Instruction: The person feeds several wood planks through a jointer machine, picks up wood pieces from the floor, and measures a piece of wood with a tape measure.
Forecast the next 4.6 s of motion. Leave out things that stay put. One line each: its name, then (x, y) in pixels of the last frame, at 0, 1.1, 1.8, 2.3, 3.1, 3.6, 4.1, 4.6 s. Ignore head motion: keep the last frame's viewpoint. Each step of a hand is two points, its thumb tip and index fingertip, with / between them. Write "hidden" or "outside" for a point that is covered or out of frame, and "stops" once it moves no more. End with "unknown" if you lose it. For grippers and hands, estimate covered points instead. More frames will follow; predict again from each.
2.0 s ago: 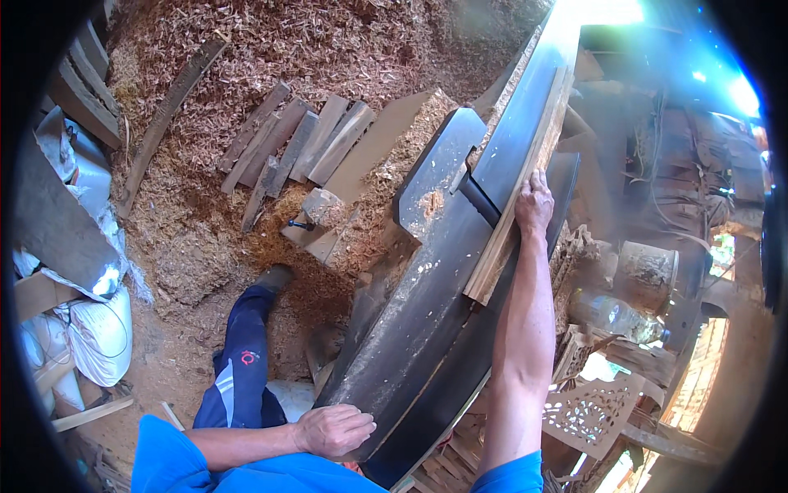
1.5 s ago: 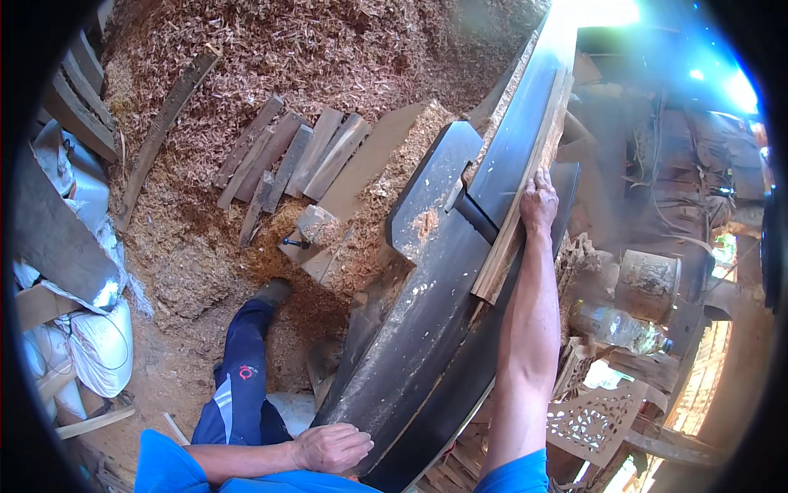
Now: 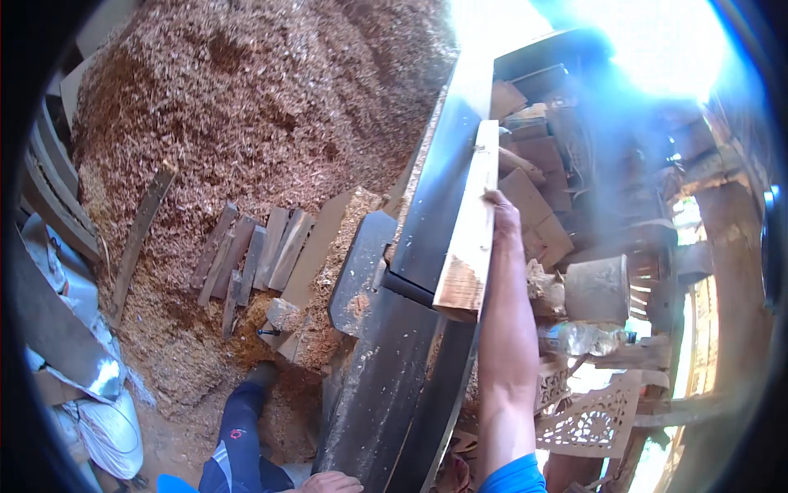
long light wooden plank: (473, 216) (549, 401) (551, 409) (458, 448) (373, 481) (378, 448) (379, 439) (380, 431)
left hand: outside/(361, 488) (555, 463)/(593, 443) (548, 459)/(592, 435) (395, 464)/(403, 463) (386, 449)/(395, 430) (398, 390)/(408, 368) (405, 365)/(415, 340) (415, 340)/(422, 314)
right hand: (485, 193)/(476, 189) (570, 335)/(521, 324) (591, 341)/(520, 322) outside/(447, 470) outside outside outside outside/(366, 491)

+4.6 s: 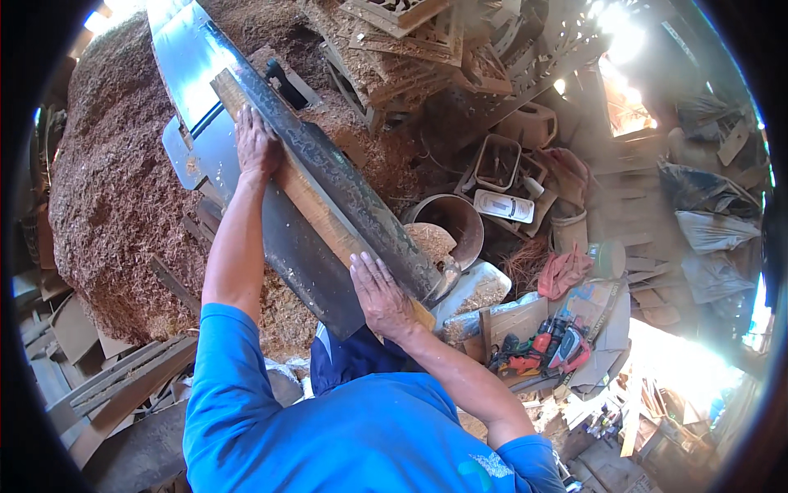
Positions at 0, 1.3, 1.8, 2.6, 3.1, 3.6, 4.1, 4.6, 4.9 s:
long light wooden plank: (308, 200) (265, 142) (258, 124) (250, 105) (249, 99) (236, 97) (233, 88) (226, 78) (219, 71)
left hand: (264, 120)/(251, 106) (239, 85)/(229, 74) (235, 74)/(225, 62) (229, 55)/(220, 48) (225, 65)/(218, 59) (278, 230)/(263, 205) (296, 242)/(276, 218) stops
right hand: (365, 294)/(356, 265) (311, 219)/(300, 194) (293, 191)/(281, 168) (275, 161)/(264, 140) (266, 144)/(255, 125) (259, 126)/(251, 108) (248, 106)/(242, 92) (240, 92)/(236, 80) (232, 83)/(229, 72)

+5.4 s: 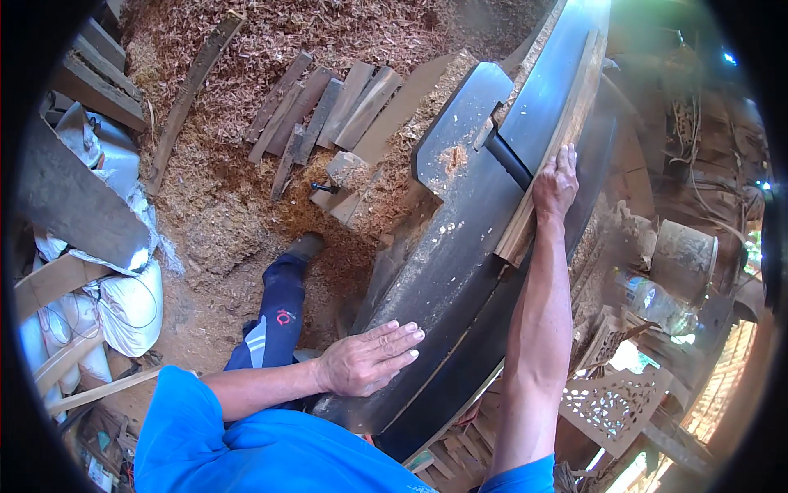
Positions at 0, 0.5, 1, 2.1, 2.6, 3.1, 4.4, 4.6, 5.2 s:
long light wooden plank: (566, 136) (571, 124) (579, 118) (597, 83) (611, 143) (674, 318) (599, 346) (563, 344) (437, 464)
left hand: (390, 370)/(413, 354) (389, 372)/(413, 355) (389, 376)/(413, 358) (395, 373)/(411, 355) (428, 328)/(461, 318) (655, 449)/(673, 459) (530, 440)/(545, 437) (482, 429)/(493, 429) (518, 371)/(522, 352)
right hand: (556, 156)/(564, 145) (564, 137)/(571, 128) (571, 125)/(576, 118) (590, 82)/(595, 75) (642, 143)/(604, 115) (695, 258)/(644, 195) (609, 337)/(570, 288) (530, 390)/(538, 320) outside/(421, 485)

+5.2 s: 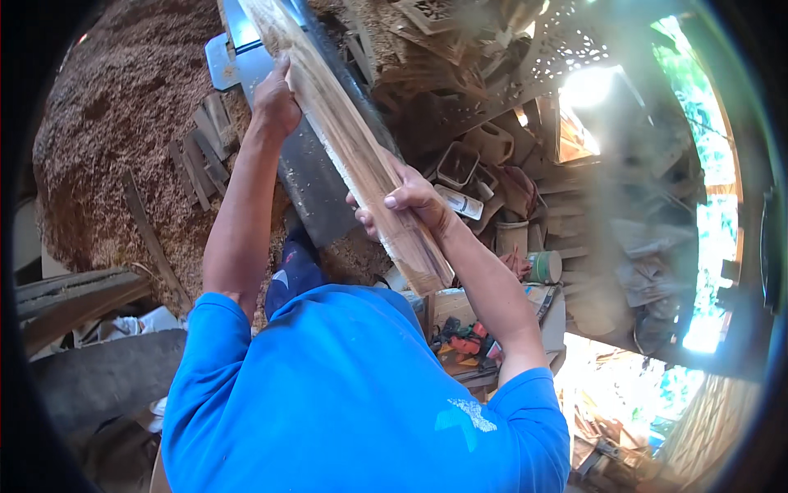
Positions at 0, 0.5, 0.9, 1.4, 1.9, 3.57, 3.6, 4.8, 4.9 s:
long light wooden plank: (339, 129) (345, 148) (360, 207) (351, 169) (333, 136) (315, 106) (314, 103) (298, 68) (297, 67)
left hand: (277, 57)/(301, 56) (315, 96)/(318, 94) (354, 166)/(337, 140) (338, 127)/(329, 107) (322, 99)/(315, 83) (305, 66)/(298, 51) (305, 64)/(298, 49) (290, 33)/(284, 22) (290, 31)/(284, 20)
right hand: (395, 206)/(362, 157) (411, 274)/(408, 224) (406, 298)/(396, 272) (383, 263)/(382, 239) (373, 242)/(367, 218) (337, 170)/(332, 150) (336, 169)/(331, 149) (313, 118)/(309, 101) (312, 114)/(307, 98)

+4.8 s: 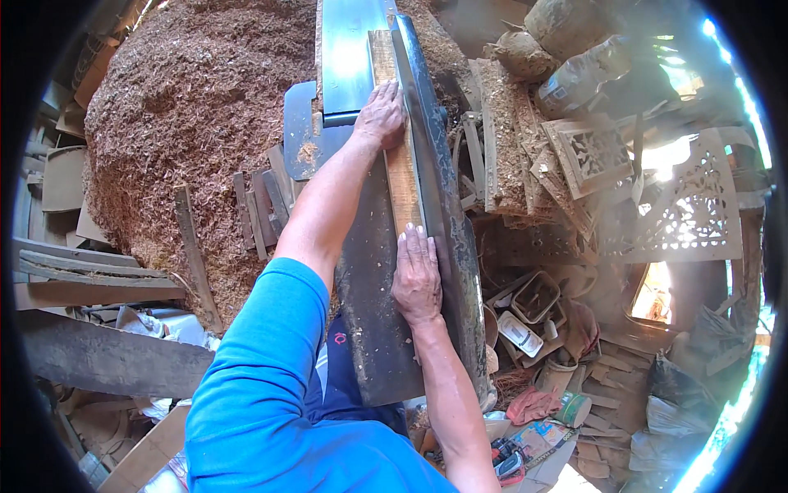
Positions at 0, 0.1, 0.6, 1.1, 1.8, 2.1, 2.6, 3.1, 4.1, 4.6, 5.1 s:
long light wooden plank: (401, 173) (401, 170) (399, 155) (398, 137) (392, 119) (392, 108) (390, 104) (391, 89) (385, 59) (384, 52) (384, 46)
left hand: (401, 109)/(397, 87) (402, 106)/(397, 85) (398, 88)/(394, 68) (398, 74)/(392, 56) (389, 71)/(384, 64) (361, 230)/(369, 206) (382, 314)/(390, 295) unknown
right hand: (404, 261)/(405, 235) (404, 257)/(404, 230) (400, 232)/(400, 205) (399, 207)/(398, 181) (394, 172)/(394, 147) (395, 157)/(395, 135) (395, 130)/(395, 114) (394, 109)/(395, 96) (392, 75)/(391, 64) (389, 64)/(390, 54) (388, 51)/(389, 43)

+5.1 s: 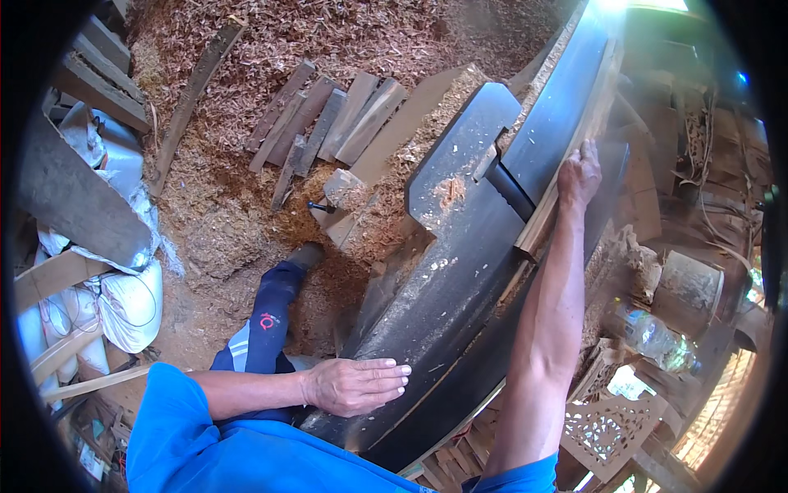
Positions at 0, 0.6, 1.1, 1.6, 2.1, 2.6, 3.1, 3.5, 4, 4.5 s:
long light wooden plank: (582, 138) (590, 133) (602, 114) (621, 120) (547, 322) (283, 341) (415, 471) (313, 482) (260, 426) (226, 388)
left hand: (381, 399)/(401, 388) (381, 401)/(399, 393) (377, 405)/(399, 396) (384, 401)/(407, 388) (556, 181)/(585, 224) (248, 355)/(374, 246) (269, 491)/(299, 450) outside/(281, 463) (254, 438)/(239, 412) (215, 403)/(205, 379)
right hand: (582, 149)/(587, 139) (589, 138)/(593, 130) (595, 118)/(601, 109) (629, 108)/(618, 96) (490, 433)/(530, 374) outside/(348, 485) (240, 439)/(242, 434) (214, 422)/(216, 415) (246, 430)/(251, 426) (250, 418)/(254, 411)

